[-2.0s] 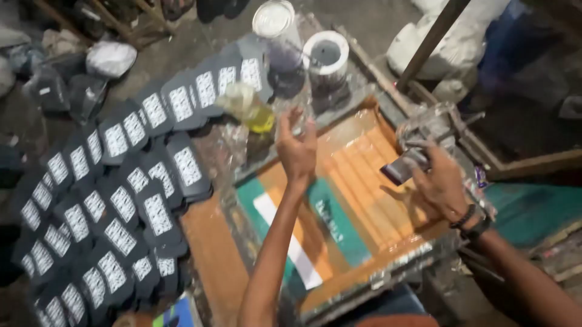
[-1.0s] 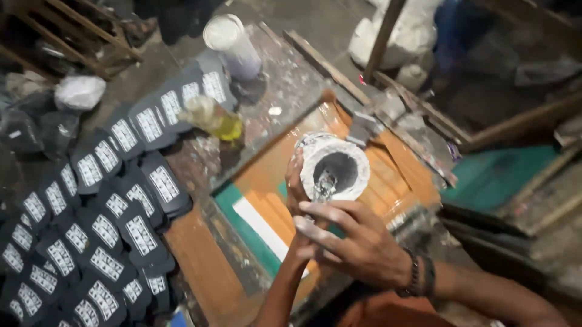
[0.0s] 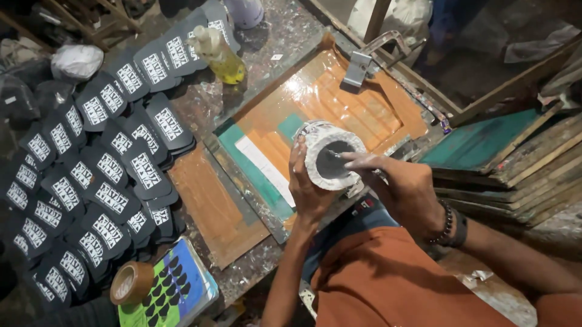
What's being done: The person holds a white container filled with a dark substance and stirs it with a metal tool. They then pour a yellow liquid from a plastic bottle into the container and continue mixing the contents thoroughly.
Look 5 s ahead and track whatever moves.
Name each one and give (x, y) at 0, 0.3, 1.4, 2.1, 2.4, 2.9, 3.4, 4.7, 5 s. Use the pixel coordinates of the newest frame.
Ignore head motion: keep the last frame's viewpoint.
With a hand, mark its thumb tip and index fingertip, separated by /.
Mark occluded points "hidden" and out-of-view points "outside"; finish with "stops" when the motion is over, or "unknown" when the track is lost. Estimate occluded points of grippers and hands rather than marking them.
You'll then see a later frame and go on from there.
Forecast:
white paint container: (331, 156) (327, 154) (315, 147) (310, 150) (310, 151) (305, 149) (309, 149) (296, 150) (297, 151)
metal stirring tool: (342, 158) (335, 155) (326, 158) (325, 160) (327, 164) (328, 149) (320, 167) (320, 148) (313, 156)
left hand: (347, 173)/(304, 147) (348, 177)/(299, 146) (344, 174)/(290, 144) (334, 172)/(284, 145) (338, 176)/(286, 146) (328, 171)/(281, 149) (331, 176)/(283, 152) (313, 170)/(270, 155) (312, 168)/(272, 153)
right hand: (360, 175)/(354, 165) (357, 177)/(350, 169) (351, 175)/(344, 169) (351, 181)/(340, 178) (352, 184)/(344, 182) (349, 170)/(346, 166) (346, 180)/(339, 174) (341, 172)/(340, 171) (333, 175)/(332, 172)

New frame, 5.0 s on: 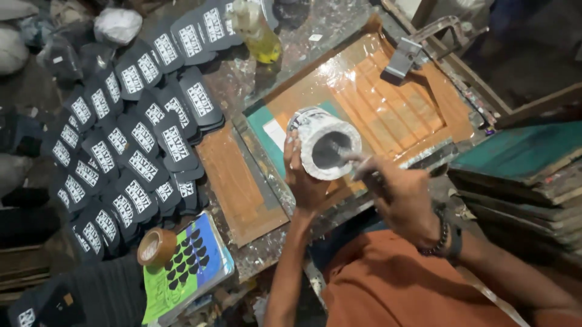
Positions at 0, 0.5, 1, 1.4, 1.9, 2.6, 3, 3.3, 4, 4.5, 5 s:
white paint container: (326, 144) (323, 142) (322, 145) (319, 147) (313, 147) (319, 152) (317, 151) (316, 146) stops
metal stirring tool: (345, 154) (353, 145) (341, 152) (337, 152) (328, 167) (332, 174) (331, 161) (329, 172) (338, 148) (339, 153) (338, 145)
left hand: (337, 161)/(298, 143) (338, 161)/(298, 143) (339, 162)/(289, 138) (334, 166)/(288, 140) (328, 164)/(282, 138) (329, 171)/(292, 138) (324, 169)/(293, 136) (324, 164)/(294, 133) (322, 160)/(293, 138) (333, 163)/(298, 139) (330, 162)/(292, 142)
right hand: (362, 174)/(361, 172) (366, 167)/(367, 164) (364, 180)/(361, 181) (366, 175)/(369, 186) (360, 189)/(354, 188) (363, 195)/(354, 193) (355, 183)/(352, 187) (353, 190)/(336, 180) (357, 166)/(354, 162) (354, 174)/(351, 172) (353, 166)/(354, 168)

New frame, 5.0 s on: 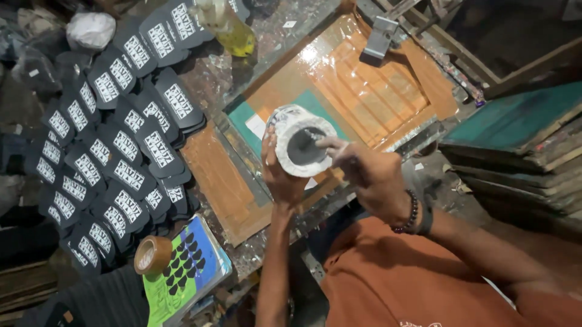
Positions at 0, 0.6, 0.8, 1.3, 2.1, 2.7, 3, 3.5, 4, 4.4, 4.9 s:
white paint container: (303, 141) (301, 145) (289, 140) (286, 138) (285, 138) (288, 133) (295, 134) (287, 140) (293, 141) (293, 138) (297, 143)
metal stirring tool: (320, 141) (317, 169) (313, 148) (304, 143) (299, 162) (303, 155) (308, 143) (301, 144) (305, 152) (316, 135) (319, 138)
left hand: (318, 157)/(275, 140) (314, 158)/(266, 139) (310, 156)/(256, 137) (309, 152)/(254, 134) (302, 153)/(252, 134) (302, 147)/(260, 123) (311, 149)/(267, 122) (304, 153)/(263, 138) (307, 153)/(269, 139) (305, 151)/(267, 140) (309, 152)/(274, 142)
right hand: (338, 161)/(338, 163) (349, 185)/(339, 186) (349, 174)/(343, 179) (333, 172)/(335, 181) (323, 186)/(327, 188) (325, 183)/(318, 180) (334, 173)/(326, 172) (342, 163)/(331, 160) (334, 165)/(330, 160) (338, 155)/(337, 151) (342, 150)/(339, 146)

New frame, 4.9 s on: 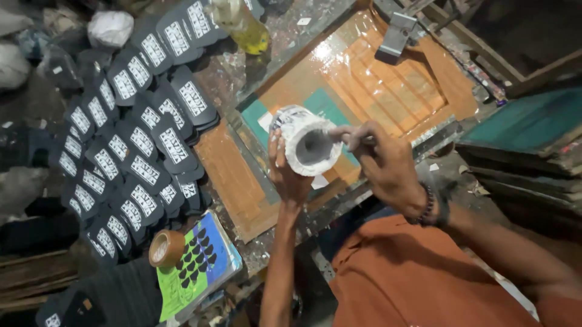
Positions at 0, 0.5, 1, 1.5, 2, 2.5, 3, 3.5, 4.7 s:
white paint container: (306, 141) (306, 144) (308, 148) (307, 145) (306, 149) (309, 153) (315, 161) (254, 167) (290, 153)
metal stirring tool: (330, 136) (326, 144) (323, 151) (323, 151) (327, 143) (325, 148) (316, 153) (250, 154) (289, 121)
plastic bottle of yellow liquid: (242, 25) (242, 25) (242, 25) (242, 25) (242, 25) (242, 25) (242, 25) (242, 25) (332, 155)
left hand: (318, 149)/(284, 139) (321, 155)/(285, 143) (322, 156)/(287, 145) (322, 153)/(285, 141) (323, 161)/(276, 147) (326, 165)/(281, 152) (331, 177)/(285, 152) (286, 170)/(235, 164) (308, 162)/(257, 153)
right hand: (353, 149)/(350, 145) (350, 160)/(345, 154) (348, 157)/(346, 152) (349, 157)/(349, 156) (362, 150)/(367, 155) (361, 156)/(359, 154) (325, 143)/(314, 128) (259, 59)/(264, 21) (360, 175)/(339, 148)

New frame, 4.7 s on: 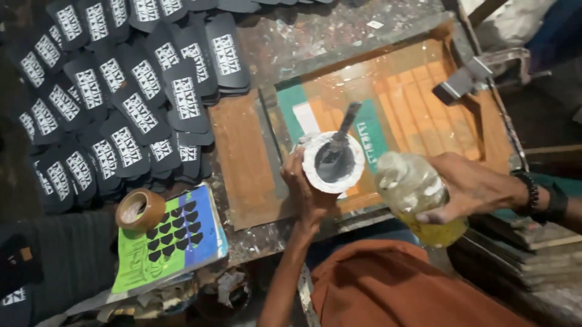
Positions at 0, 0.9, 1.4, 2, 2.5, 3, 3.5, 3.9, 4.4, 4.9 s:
white paint container: (332, 163) (364, 185) (363, 187) (360, 188) stops
metal stirring tool: (344, 129) (392, 156) (395, 158) (393, 160) stops
plastic bottle of yellow liquid: (420, 199) (453, 245) stops
left hand: (344, 177)/(299, 152) (378, 197)/(342, 171) (377, 201)/(342, 174) (370, 198)/(340, 174) (370, 201)/(339, 174) (371, 202)/(340, 176) stops
right hand: (421, 220)/(392, 179) (431, 239)/(415, 217) (433, 226)/(413, 199) (429, 224)/(415, 208) (429, 223)/(413, 215) (430, 229)/(424, 226) (421, 228)/(426, 230) (416, 230)/(442, 229) (420, 229)/(438, 225) (419, 234)/(438, 227)

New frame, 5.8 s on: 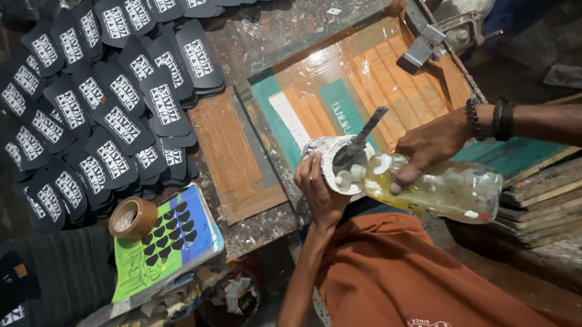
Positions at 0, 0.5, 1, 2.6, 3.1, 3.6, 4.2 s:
white paint container: (340, 164) (340, 165) (339, 164) (326, 138) (305, 123) (302, 128) (326, 145)
metal stirring tool: (365, 134) (357, 134) (346, 131) (340, 114) (310, 93) (300, 99) (339, 117)
plastic bottle of yellow liquid: (429, 188) (432, 189) (432, 194) (407, 1) hidden hidden hidden
left hand: (360, 179)/(320, 157) (355, 176)/(314, 156) (365, 182)/(307, 155) (331, 148)/(286, 134) (323, 138)/(268, 119) (328, 144)/(268, 121) (342, 162)/(291, 140)
right hand: (398, 183)/(413, 173) (400, 188)/(405, 176) (408, 196)/(403, 179) (397, 25)/outside unknown

